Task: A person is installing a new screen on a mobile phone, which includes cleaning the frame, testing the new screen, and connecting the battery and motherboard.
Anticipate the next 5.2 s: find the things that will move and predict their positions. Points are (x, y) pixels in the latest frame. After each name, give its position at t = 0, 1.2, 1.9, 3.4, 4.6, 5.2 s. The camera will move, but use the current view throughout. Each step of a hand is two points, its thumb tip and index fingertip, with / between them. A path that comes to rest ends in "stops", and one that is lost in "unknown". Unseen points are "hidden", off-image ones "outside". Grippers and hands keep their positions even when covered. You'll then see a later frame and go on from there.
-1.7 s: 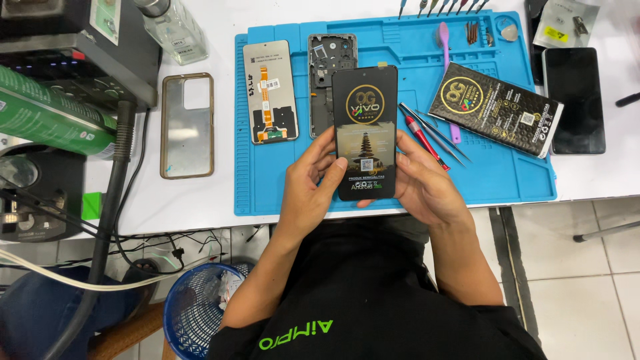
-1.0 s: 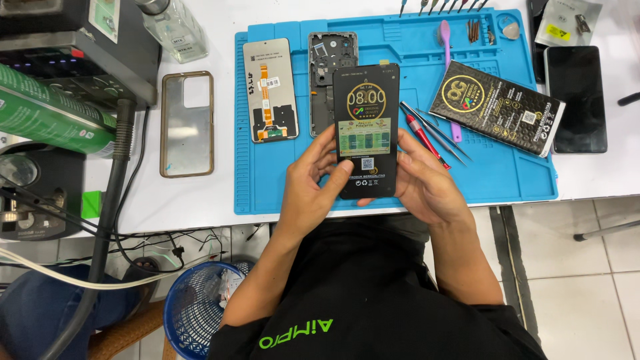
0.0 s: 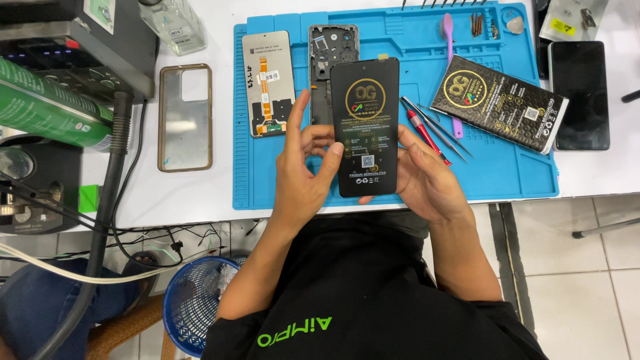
smartphone with new screen and exposed battery: (366, 127) (370, 123) (382, 116) stops
left hand: (337, 149)/(300, 98) (359, 178)/(326, 101) (376, 191)/(366, 154) (395, 187)/(378, 146) (386, 202)/(375, 169) (403, 205)/(393, 172)
right hand: (414, 154)/(370, 134) (399, 167)/(375, 132) (438, 148)/(385, 118) (431, 151)/(385, 115) stops

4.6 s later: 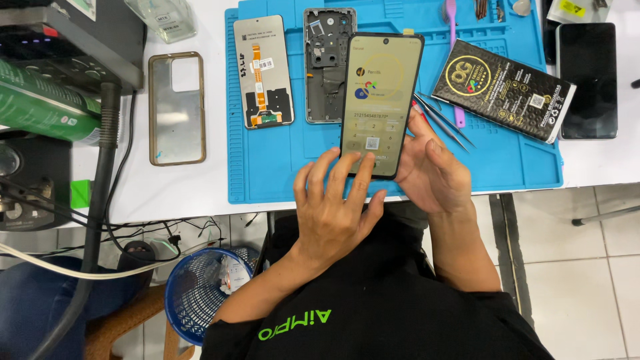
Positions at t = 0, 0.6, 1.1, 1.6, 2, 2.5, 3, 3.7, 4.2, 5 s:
smartphone with new screen and exposed battery: (380, 106) (379, 107) (380, 107) (381, 107) (383, 106) (383, 106) (382, 104) (380, 97) (371, 106) (362, 129)
left hand: (385, 198)/(374, 163) (404, 201)/(393, 167) (405, 189)/(394, 153) (412, 173)/(400, 134) (388, 184)/(377, 146) (384, 207)/(388, 182) (359, 160)/(342, 116) (405, 158)/(335, 91) (391, 164)/(333, 94) (348, 167)/(385, 135)
right hand: (435, 147)/(384, 106) (431, 147)/(384, 110) (429, 145)/(384, 108) (432, 145)/(386, 104) (444, 138)/(387, 104) (455, 129)/(388, 109) (455, 131)/(388, 105) (450, 173)/(374, 115) (407, 181)/(379, 121) (399, 139)/(400, 127)

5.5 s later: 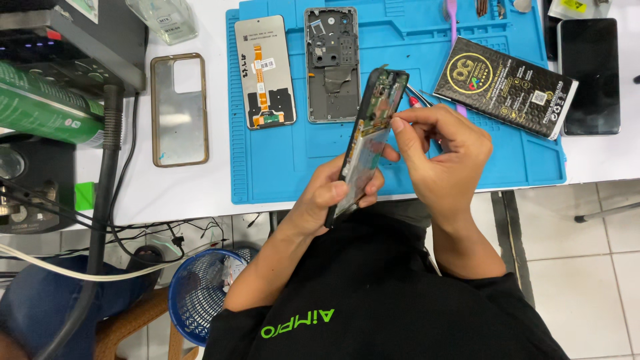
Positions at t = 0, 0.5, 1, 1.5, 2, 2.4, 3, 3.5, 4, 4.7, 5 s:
smartphone with new screen and exposed battery: (368, 146) (395, 143) (395, 143) (371, 148) (375, 153) (376, 161) (383, 161) (385, 158) (389, 153) (372, 156) (393, 131)
left hand: (346, 188)/(392, 150) (396, 216)/(390, 129) (393, 217)/(394, 131) (336, 183)/(401, 150) (340, 188)/(401, 161) (350, 200)/(400, 180) (373, 218)/(399, 157) (375, 221)/(393, 141) (393, 220)/(381, 132) (337, 158)/(376, 153) (361, 152)/(347, 184)
right hand: (395, 123)/(396, 123) (405, 124)/(408, 131) (413, 125)/(417, 133) (408, 132)/(412, 127) (403, 143)/(404, 139) (397, 145)/(399, 141) (399, 144)/(405, 142) (396, 144)/(404, 142) (403, 148)/(409, 150) (420, 117)/(370, 136) (430, 111)/(363, 106)

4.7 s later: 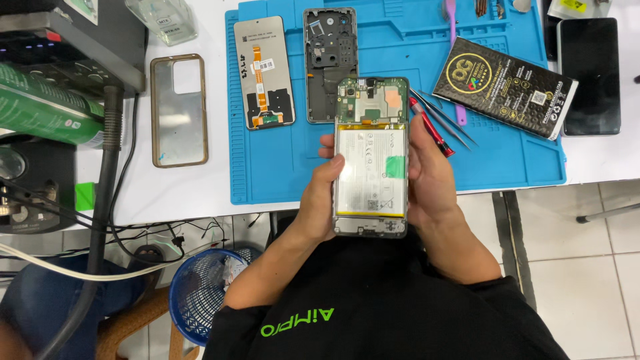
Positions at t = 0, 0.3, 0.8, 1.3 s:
smartphone with new screen and exposed battery: (371, 157) (392, 132) (403, 114) (406, 116)
left hand: (336, 159)/(376, 154) (360, 153)/(346, 186) (401, 166)/(405, 137) (404, 170)/(400, 169)
right hand: (419, 118)/(369, 137) (430, 112)/(363, 108) (446, 121)/(378, 99) (446, 141)/(384, 99)

